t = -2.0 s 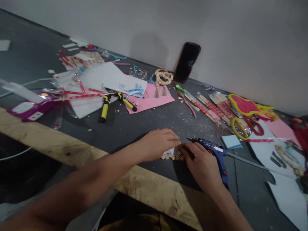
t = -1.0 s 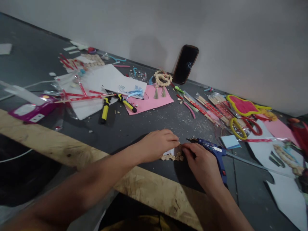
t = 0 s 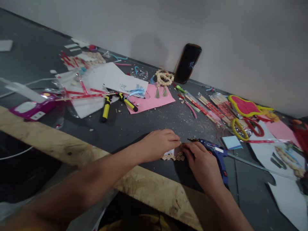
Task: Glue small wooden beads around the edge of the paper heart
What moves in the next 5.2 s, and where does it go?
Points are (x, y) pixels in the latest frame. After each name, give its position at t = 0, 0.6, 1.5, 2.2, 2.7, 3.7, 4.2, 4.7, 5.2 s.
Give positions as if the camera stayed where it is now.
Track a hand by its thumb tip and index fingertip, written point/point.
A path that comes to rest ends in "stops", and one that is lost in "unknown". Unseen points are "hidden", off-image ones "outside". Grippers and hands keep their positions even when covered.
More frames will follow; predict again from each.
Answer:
paper heart edged with wooden beads: (173, 153) (173, 153) (173, 153) (174, 153) (173, 153) (172, 166) stops
left hand: (168, 145)/(181, 144) (167, 146)/(181, 145) (167, 145)/(181, 145) (167, 145)/(181, 145) (169, 146)/(180, 145) (174, 152)/(176, 152) (174, 152)/(177, 151) (173, 151)/(178, 149) (175, 154)/(177, 150)
right hand: (186, 147)/(182, 147) (187, 147)/(184, 149) (186, 147)/(183, 148) (187, 149)/(183, 146) (190, 149)/(185, 148) (188, 154)/(181, 151) (183, 152)/(178, 150) (212, 160)/(213, 157) (219, 166)/(221, 163)

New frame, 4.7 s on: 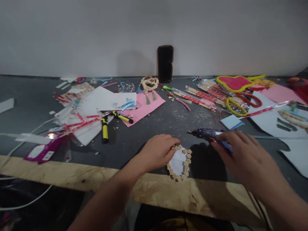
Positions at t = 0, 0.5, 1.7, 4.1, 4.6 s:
blue hot glue gun: (216, 135) (221, 138) (211, 149) hidden (217, 149)
right hand: (213, 145)/(215, 142) (224, 148)/(227, 145) (210, 161)/(207, 154) unknown

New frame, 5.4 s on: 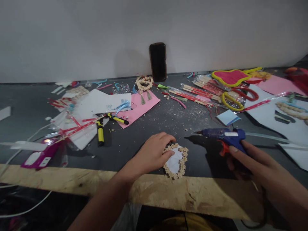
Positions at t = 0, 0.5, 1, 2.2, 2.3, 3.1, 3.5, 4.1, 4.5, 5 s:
left hand: (173, 152)/(176, 142) (170, 151)/(175, 141) (171, 150)/(176, 142) (173, 149)/(177, 142) (173, 150)/(177, 142) (174, 160)/(180, 140) (172, 163)/(174, 138) (183, 179)/(181, 168) (173, 176)/(175, 166) (176, 173)/(176, 162)
right hand: (227, 146)/(226, 154) (214, 143)/(218, 136) (183, 148)/(183, 147) (189, 150)/(185, 147) (189, 150)/(184, 147) (192, 157)/(186, 153) (197, 166)/(189, 161) (197, 168)/(187, 161) (201, 166)/(193, 158) (186, 159)/(179, 158)

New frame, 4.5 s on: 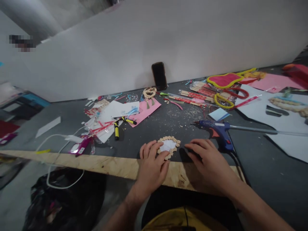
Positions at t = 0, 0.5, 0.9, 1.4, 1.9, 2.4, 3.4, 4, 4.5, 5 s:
left hand: (167, 160)/(169, 153) (170, 158)/(170, 150) (170, 158)/(171, 149) (170, 157)/(171, 150) (170, 157)/(171, 150) (171, 157)/(169, 149) (166, 156)/(155, 137) (167, 155)/(158, 135) (164, 154)/(158, 133) (164, 154)/(161, 131)
right hand: (190, 151)/(184, 146) (178, 147)/(173, 147) (179, 145)/(172, 147) (179, 146)/(173, 147) (178, 147)/(173, 147) (191, 154)/(187, 148) (185, 139)/(177, 134) (182, 137)/(175, 135) (186, 139)/(181, 133) (186, 147)/(184, 139)

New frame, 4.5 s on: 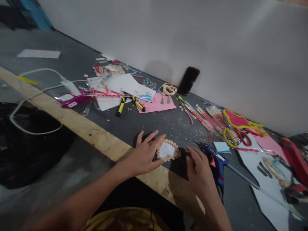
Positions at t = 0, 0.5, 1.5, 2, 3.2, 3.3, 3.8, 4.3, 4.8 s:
left hand: (162, 159)/(167, 136) (161, 158)/(169, 136) (159, 156)/(167, 135) (163, 160)/(168, 139) (169, 158)/(170, 156) (169, 158)/(170, 156) (169, 158)/(169, 156) (168, 158)/(170, 156) (164, 156)/(167, 139)
right hand: (189, 156)/(185, 147) (185, 162)/(185, 154) (185, 154)/(178, 147) (180, 161)/(181, 156) (179, 159)/(179, 156) (180, 158)/(178, 156) (181, 156)/(177, 155) (179, 159)/(178, 158) (179, 158)/(179, 157)

